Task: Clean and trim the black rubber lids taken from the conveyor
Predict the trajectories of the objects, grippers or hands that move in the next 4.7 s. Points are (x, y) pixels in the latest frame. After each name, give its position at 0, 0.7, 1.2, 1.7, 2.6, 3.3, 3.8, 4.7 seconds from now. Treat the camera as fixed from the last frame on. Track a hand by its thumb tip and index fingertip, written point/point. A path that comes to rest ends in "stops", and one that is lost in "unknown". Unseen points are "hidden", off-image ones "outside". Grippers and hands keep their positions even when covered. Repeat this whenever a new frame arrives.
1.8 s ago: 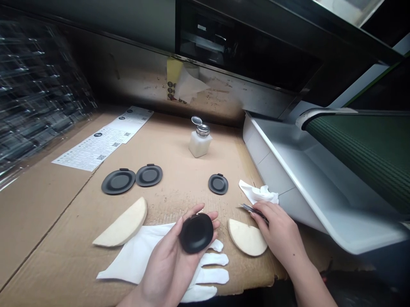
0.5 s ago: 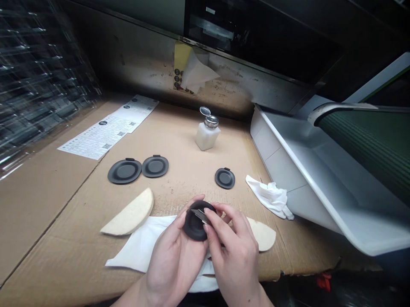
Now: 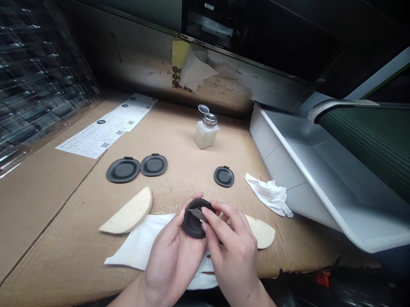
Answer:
black rubber lid: (198, 217) (197, 219) (198, 226) (204, 228) (207, 230) stops
metal utility knife: (202, 217) (208, 218) (260, 210) stops
crumpled white cloth glove: (268, 194) (268, 194) (270, 185) (248, 203) (248, 199) (215, 123) (215, 177) (253, 184)
left hand: (187, 208)/(198, 196) (188, 207)/(200, 196) (186, 203)/(211, 204) (198, 208)/(214, 203) (201, 211)/(210, 200) (194, 206)/(210, 205) (191, 208)/(210, 203) (202, 210)/(211, 200)
right hand: (212, 224)/(203, 210) (219, 224)/(210, 210) (262, 195)/(255, 189) (240, 190)/(235, 193) (245, 188)/(239, 190) (211, 116)/(208, 118) (213, 166)/(213, 170) (255, 184)/(257, 191)

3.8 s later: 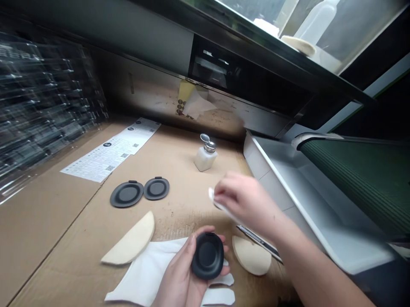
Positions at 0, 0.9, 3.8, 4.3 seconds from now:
black rubber lid: (208, 255) (207, 255) (237, 189) (237, 189)
black rubber lid: hidden hidden (221, 251) (209, 253)
crumpled white cloth glove: (221, 206) (250, 208) (268, 220) (245, 240)
left hand: (196, 234)/(212, 228) (206, 236)/(213, 224) (215, 244)/(213, 225) (197, 234)/(210, 226)
right hand: (217, 193)/(217, 197) (252, 208)/(254, 214) (254, 221)/(246, 211) (239, 223)/(233, 226)

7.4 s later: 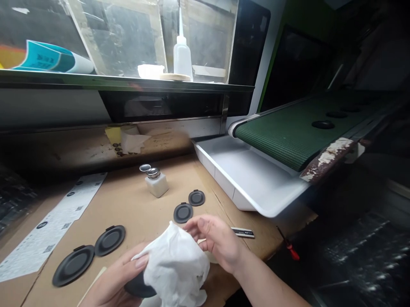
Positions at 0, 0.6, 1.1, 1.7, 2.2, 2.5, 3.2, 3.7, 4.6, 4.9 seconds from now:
black rubber lid: (139, 286) (156, 283) (170, 281) (161, 286) (156, 286) (162, 288) (163, 289) (168, 282) (168, 276) (165, 277)
crumpled white cloth glove: (176, 266) (192, 240) (181, 239) (186, 257) (187, 254) (191, 252) (188, 259) (197, 248) (218, 212) (205, 211)
right hand: (198, 219)/(186, 230) (203, 223)/(201, 220) (185, 260)/(172, 254) (184, 231)/(186, 235) (190, 220)/(197, 224) (193, 221)/(195, 219) (197, 233)/(192, 224) (197, 230)/(198, 235) (225, 196)/(220, 195) (211, 206)/(211, 211)

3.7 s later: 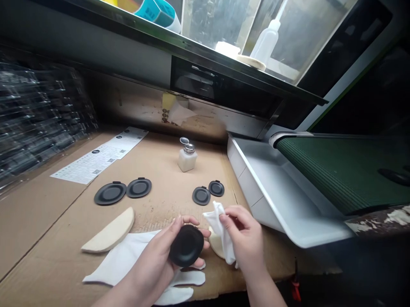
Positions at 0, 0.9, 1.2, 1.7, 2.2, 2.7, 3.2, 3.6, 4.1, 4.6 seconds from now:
black rubber lid: (186, 246) (183, 241) (180, 240) stops
crumpled white cloth glove: (222, 232) (257, 210) (227, 202) (234, 209) stops
half-round beige sponge pad: (217, 244) (217, 244) (217, 244) (212, 236) (183, 227) (188, 227) (191, 248) (182, 246) (179, 241) (184, 231)
left hand: (186, 217)/(199, 223) (175, 217)/(193, 217) (173, 218)/(190, 220) (169, 221)/(187, 219) (173, 221)/(187, 220) (174, 222)/(189, 221) (171, 221)/(187, 221) stops
right hand: (222, 216)/(220, 221) (267, 198)/(262, 194) (232, 200)/(230, 205) (219, 251)/(212, 232) (193, 233)/(188, 230) (197, 234)/(191, 232) (199, 256)/(191, 249) (198, 262)/(188, 256) (195, 256)/(185, 247) (200, 244)/(192, 236)

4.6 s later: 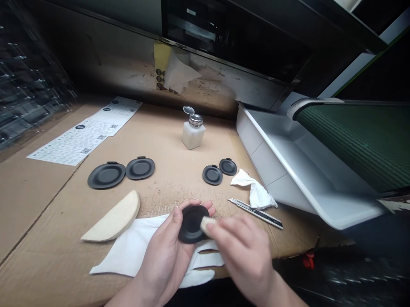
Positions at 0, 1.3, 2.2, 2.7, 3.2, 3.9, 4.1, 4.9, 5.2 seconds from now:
half-round beige sponge pad: (209, 225) (191, 240) (191, 236) (204, 217) (220, 202) (188, 207) (181, 228) (195, 224) (191, 222)
left hand: (181, 205)/(197, 203) (180, 205)/(195, 201) (184, 208)/(203, 205) (173, 205)/(199, 202) (176, 205)/(198, 201) (173, 204)/(200, 203) (171, 204)/(201, 204) (173, 203)/(200, 199) (175, 203)/(200, 200)
right hand: (220, 230)/(210, 222) (201, 248)/(191, 241) (202, 233)/(189, 237) (215, 225)/(207, 215) (214, 203)/(212, 193) (193, 227)/(185, 214) (188, 235)/(179, 222) (198, 232)/(193, 222) (197, 234)/(190, 224)

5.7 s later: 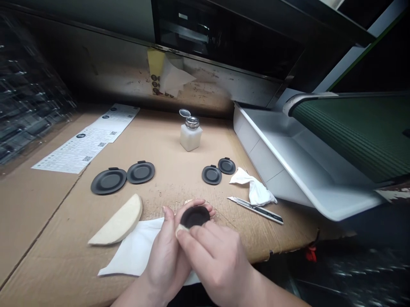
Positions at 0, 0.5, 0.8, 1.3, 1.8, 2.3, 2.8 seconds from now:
black rubber lid: (194, 220) (189, 228) (194, 223) stops
half-round beige sponge pad: (183, 230) (185, 206) (195, 242) (203, 234) (237, 221) (201, 231) (232, 189)
left hand: (169, 205)/(199, 202) (173, 205)/(199, 205) (170, 203)/(201, 201) (170, 204)/(201, 202) (172, 205)/(202, 201) (178, 206)/(200, 202) (180, 203)/(200, 199)
right hand: (189, 233)/(180, 221) (190, 221)/(182, 213) (205, 246)/(194, 241) (210, 239)/(204, 233) (238, 227)/(235, 215) (214, 246)/(203, 232) (241, 202)/(229, 192)

